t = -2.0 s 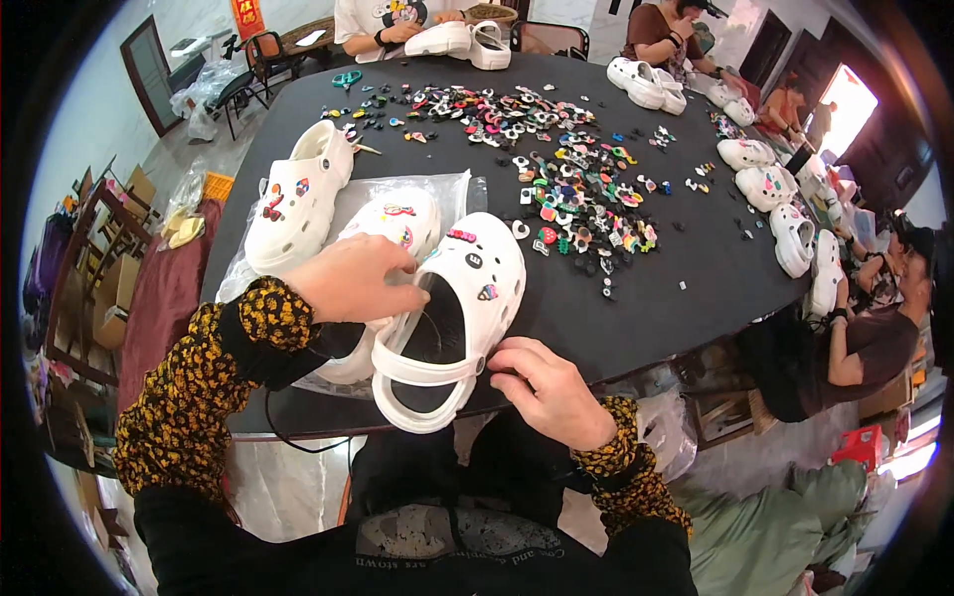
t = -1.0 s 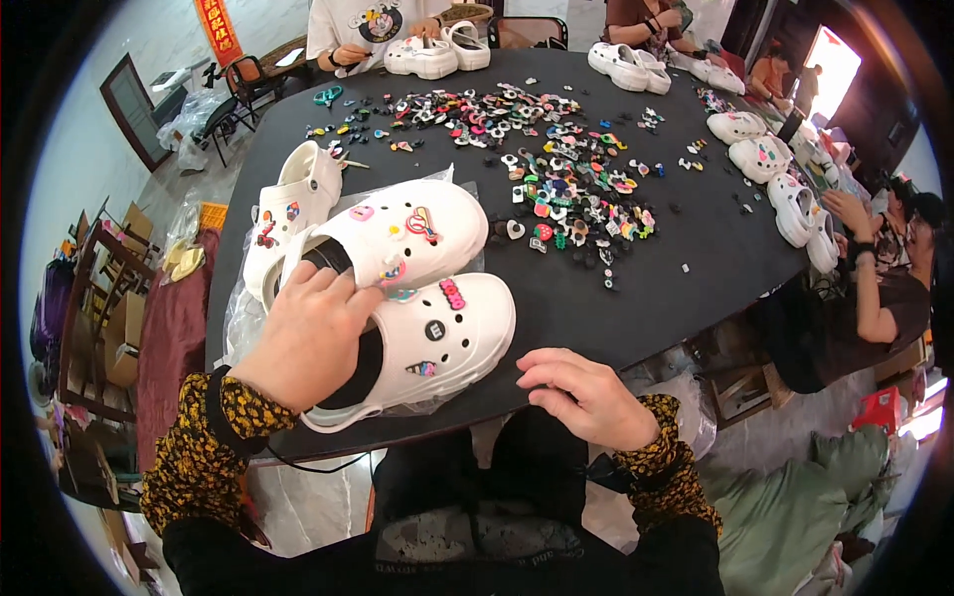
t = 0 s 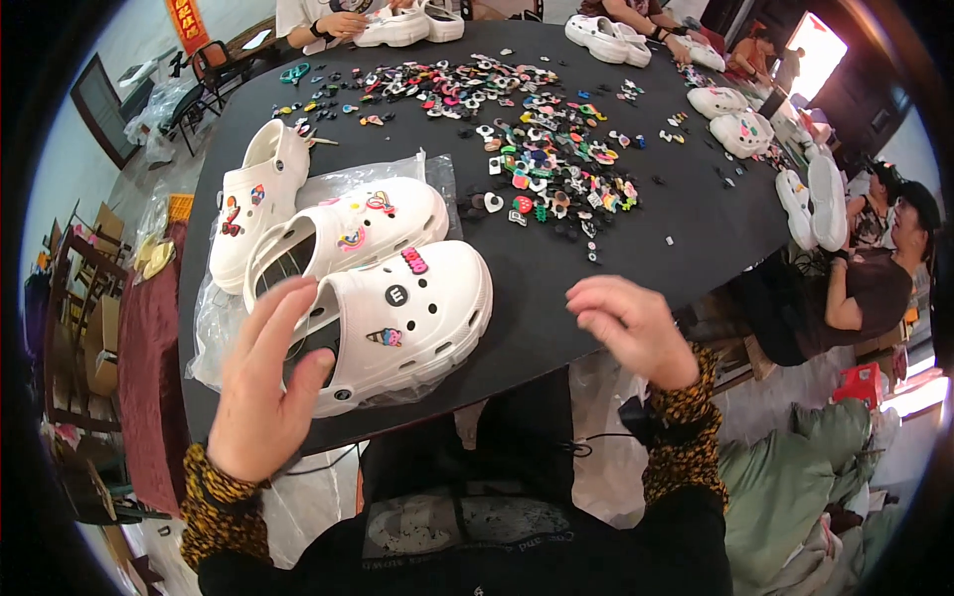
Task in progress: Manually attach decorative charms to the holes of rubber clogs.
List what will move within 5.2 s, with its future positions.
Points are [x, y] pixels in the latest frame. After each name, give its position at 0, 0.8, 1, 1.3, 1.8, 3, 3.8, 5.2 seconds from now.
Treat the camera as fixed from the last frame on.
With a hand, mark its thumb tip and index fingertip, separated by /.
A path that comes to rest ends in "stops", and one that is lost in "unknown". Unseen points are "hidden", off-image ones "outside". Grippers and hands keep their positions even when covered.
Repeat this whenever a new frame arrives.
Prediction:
white clog with XOXO charm: [380, 331] [390, 314] [388, 311] [390, 313] [394, 308] [391, 311] [389, 311] hidden
red and blue figure charm: hidden hidden hidden hidden hidden [487, 200] [491, 200] [445, 306]
left hand: [316, 355]/[309, 287] [367, 355]/[347, 348] [360, 361]/[336, 353] [361, 365]/[335, 362] [362, 362]/[332, 355] [357, 359]/[330, 349] [365, 357]/[336, 345] unknown
right hand: [583, 318]/[580, 304] [512, 171]/[508, 167] [500, 189]/[493, 182] [485, 212]/[472, 195] [497, 195]/[488, 184] [495, 194]/[487, 185] [499, 191]/[489, 188] [478, 305]/[461, 292]

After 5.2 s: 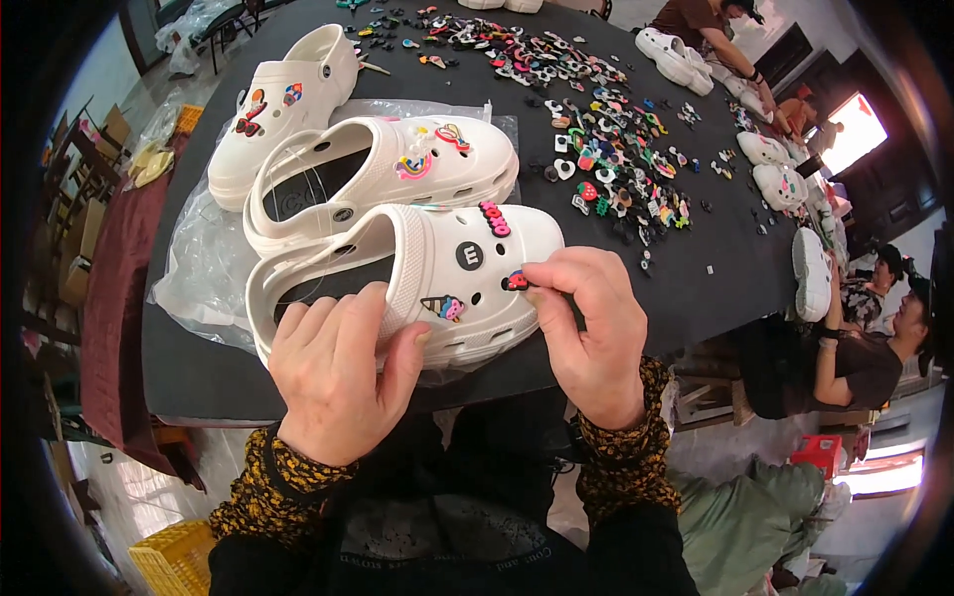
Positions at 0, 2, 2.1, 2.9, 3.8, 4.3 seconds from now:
red and blue figure charm: [516, 280] [497, 284] [494, 279] [502, 281] stops
right hand: [544, 288]/[536, 268] [517, 338]/[502, 295] [517, 335]/[501, 293] [585, 325]/[557, 296] [581, 133]/[563, 125] [527, 172]/[526, 162]

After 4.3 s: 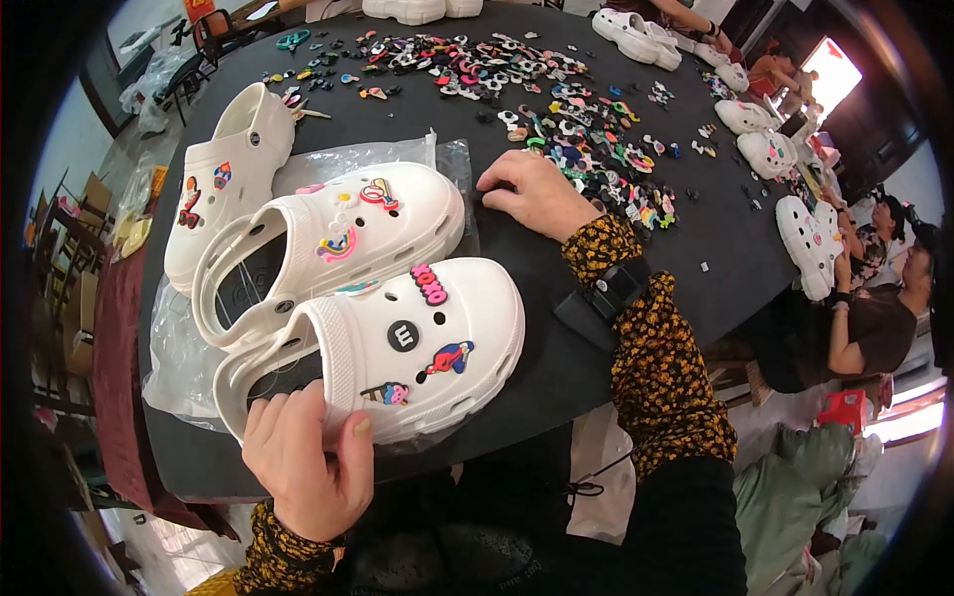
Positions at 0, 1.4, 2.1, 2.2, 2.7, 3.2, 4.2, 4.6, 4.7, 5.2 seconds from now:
small white and red charm with black back: hidden [468, 213] [489, 174] [488, 173] [487, 173] [491, 171] [493, 175] [478, 176] [484, 177] [503, 261]
right hand: [487, 198]/[485, 186] [461, 236]/[464, 216] [497, 175]/[497, 172] [496, 175]/[497, 169] [500, 180]/[486, 160] [499, 187]/[497, 164] [499, 186]/[487, 166] [488, 187]/[479, 170] [491, 184]/[482, 169] [485, 190]/[477, 181]

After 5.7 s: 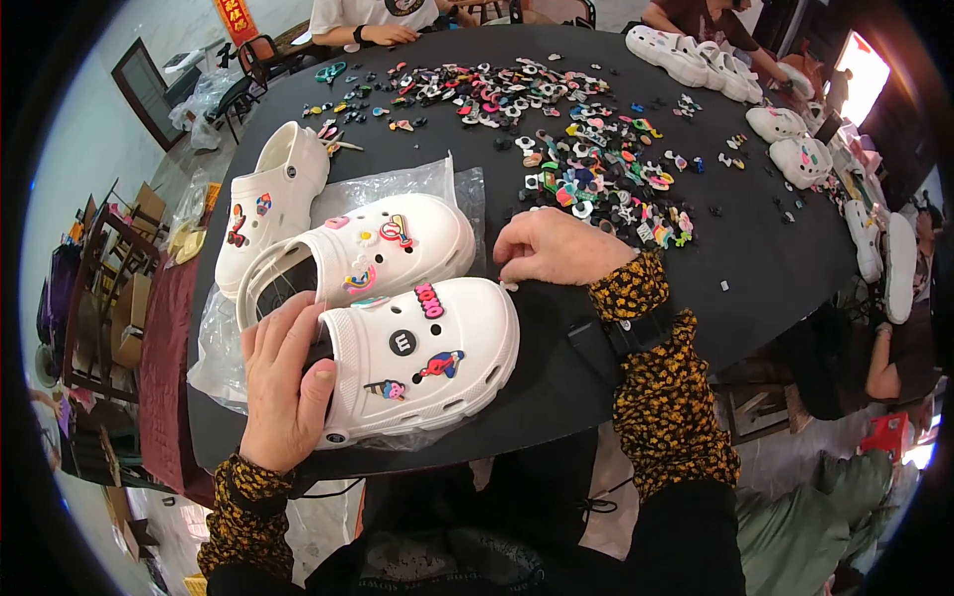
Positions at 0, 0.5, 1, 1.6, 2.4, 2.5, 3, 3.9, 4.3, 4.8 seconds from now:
small white and red charm with black back: [510, 285] [498, 224] [502, 201] [501, 201] [500, 203] [500, 205] [500, 206] [432, 195] [411, 202] [416, 217]
right hand: [507, 274]/[507, 260] [504, 225]/[511, 218] [514, 203]/[513, 194] [512, 203]/[504, 195] [514, 204]/[502, 197] [513, 204]/[502, 199] [512, 206]/[504, 201] [458, 189]/[443, 179] [430, 202]/[413, 198] [442, 219]/[427, 207]

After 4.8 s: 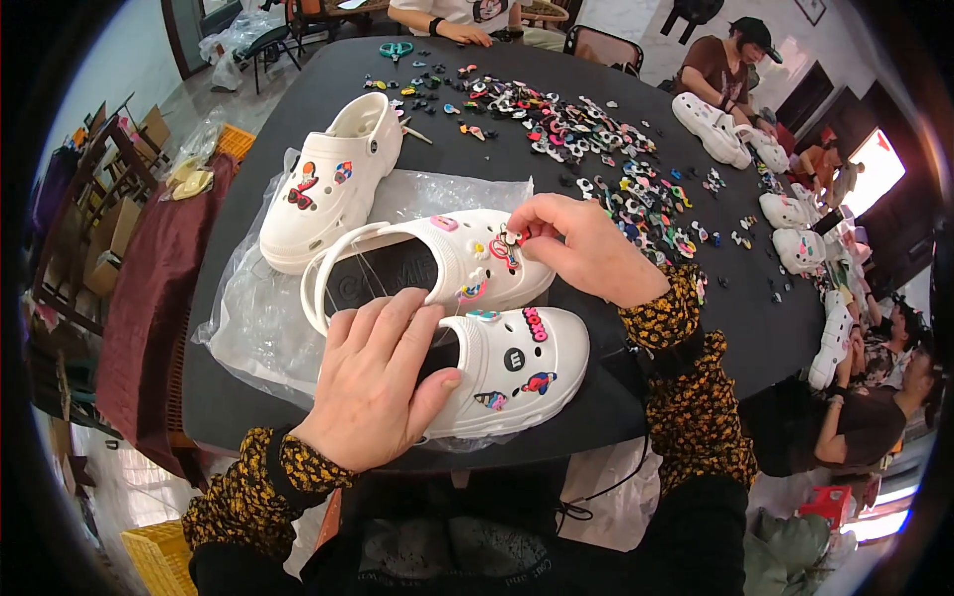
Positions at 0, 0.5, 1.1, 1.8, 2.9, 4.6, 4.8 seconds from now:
small white and red charm with black back: [513, 237] [589, 267] hidden hidden hidden hidden hidden
red and pink looped charm: [504, 253] [504, 253] [501, 252] [513, 263] [520, 277] [503, 225] [508, 227]
right hand: [533, 245]/[520, 230] [595, 271]/[595, 262] [514, 264]/[496, 243] [513, 273]/[517, 256] [523, 288]/[522, 270] [512, 223]/[511, 215] [521, 231]/[511, 216]

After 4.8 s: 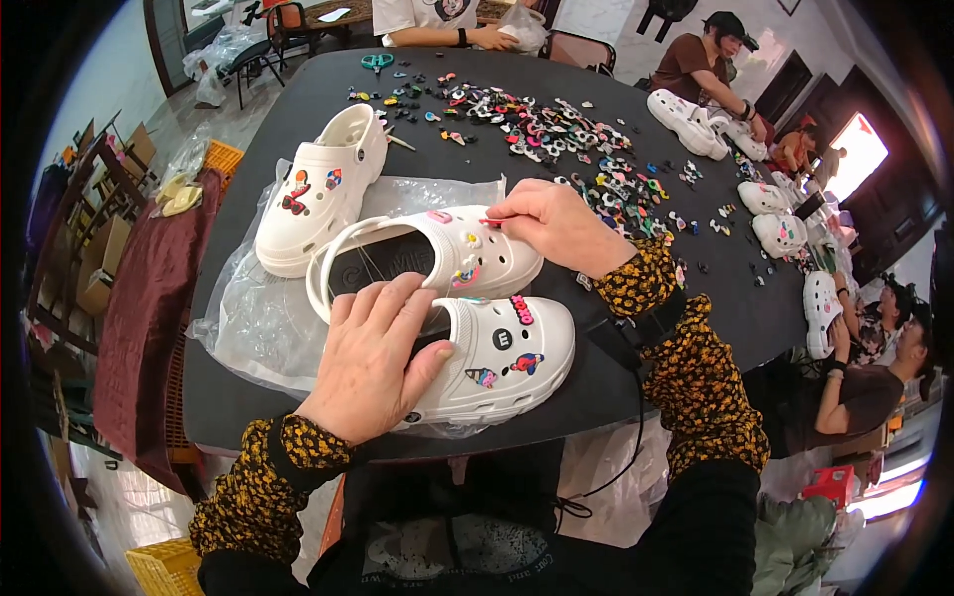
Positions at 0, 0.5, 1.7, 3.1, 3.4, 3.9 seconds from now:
red and pink looped charm: [490, 222] [483, 221] [474, 219] [479, 229] [472, 232] [468, 240]
right hand: [503, 226]/[493, 212] [498, 225]/[496, 218] [502, 235]/[476, 223] [495, 232]/[489, 231] [493, 236]/[475, 233] [493, 243]/[468, 249]

